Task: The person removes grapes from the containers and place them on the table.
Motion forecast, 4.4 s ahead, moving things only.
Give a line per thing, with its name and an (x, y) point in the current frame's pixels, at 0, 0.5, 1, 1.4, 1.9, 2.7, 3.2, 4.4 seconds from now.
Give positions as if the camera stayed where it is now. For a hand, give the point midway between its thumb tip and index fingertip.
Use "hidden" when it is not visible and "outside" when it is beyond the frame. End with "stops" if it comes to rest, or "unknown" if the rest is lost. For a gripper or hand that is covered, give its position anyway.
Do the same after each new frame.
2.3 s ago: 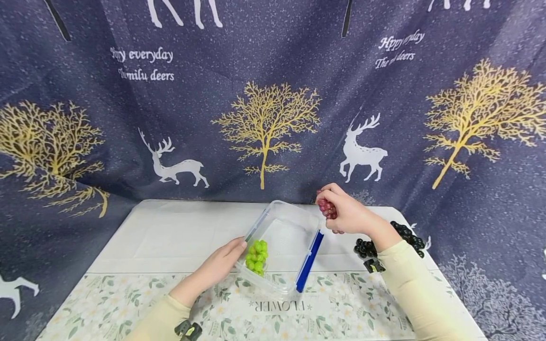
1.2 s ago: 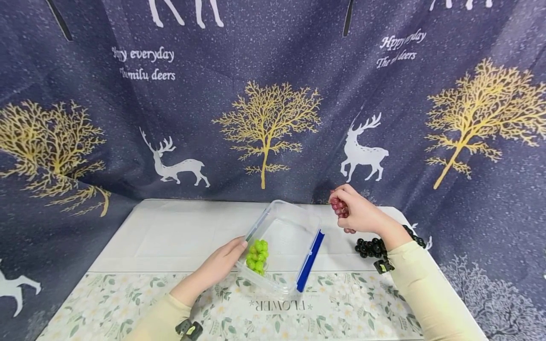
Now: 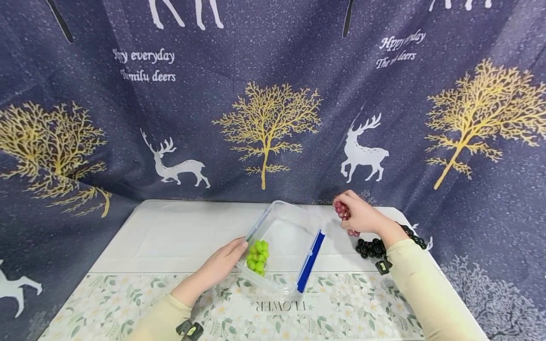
bunch of red grapes: (343, 212) (343, 214) (342, 215) (342, 218) (341, 221) stops
right hand: (339, 215) (339, 217) (339, 219) (339, 222) (338, 223) (335, 225) (334, 219) (330, 205)

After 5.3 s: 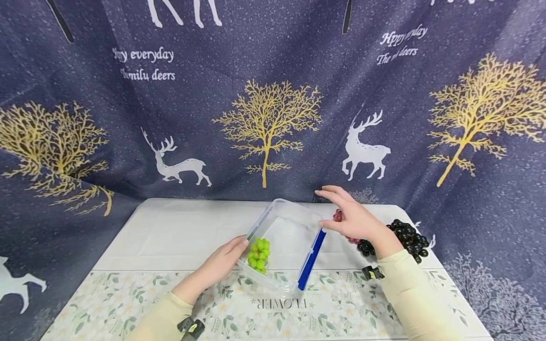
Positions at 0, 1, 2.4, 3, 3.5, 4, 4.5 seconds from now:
right hand: (316, 208) (304, 216) (290, 226) (284, 231) (278, 236) (274, 240) (268, 249)

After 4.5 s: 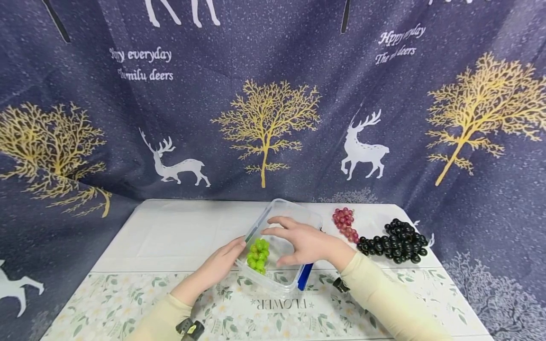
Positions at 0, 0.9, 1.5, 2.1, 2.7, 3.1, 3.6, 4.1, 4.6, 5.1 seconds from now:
right hand: (268, 249) (261, 256) (260, 258) (258, 260) (254, 263) (253, 265) (253, 266) stops

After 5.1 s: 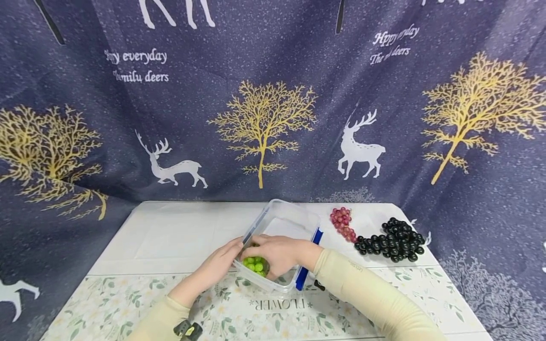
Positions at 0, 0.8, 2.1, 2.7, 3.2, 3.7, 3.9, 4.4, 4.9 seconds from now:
bunch of green grapes: (255, 263) (256, 264) (259, 265) (261, 265) (262, 261) (264, 254) (266, 252) (269, 247) (272, 243)
right hand: (253, 271) (254, 273) (259, 276) (261, 273) (262, 269) (264, 259) (264, 256) (267, 251) (270, 246)

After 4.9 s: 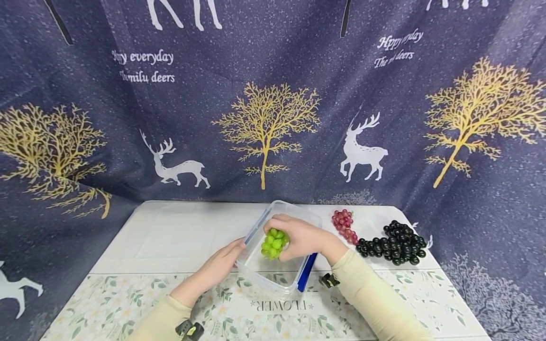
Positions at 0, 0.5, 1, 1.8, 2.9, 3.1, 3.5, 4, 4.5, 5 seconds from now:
bunch of green grapes: (275, 243) (279, 238) (284, 235) (293, 231) (309, 229) (312, 229) (316, 228) (323, 228) (330, 228) (338, 230)
right hand: (272, 247) (277, 242) (281, 239) (291, 234) (306, 233) (308, 233) (311, 233) (320, 232) (329, 232) (336, 233)

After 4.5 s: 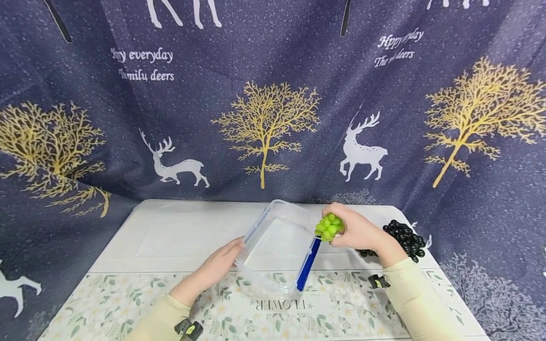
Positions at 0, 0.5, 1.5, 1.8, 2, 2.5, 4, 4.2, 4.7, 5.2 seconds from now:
bunch of green grapes: (329, 227) (338, 229) (347, 235) (348, 236) (349, 236) (351, 237) (350, 248) stops
right hand: (328, 232) (336, 233) (343, 238) (345, 239) (346, 239) (347, 242) (348, 249) stops

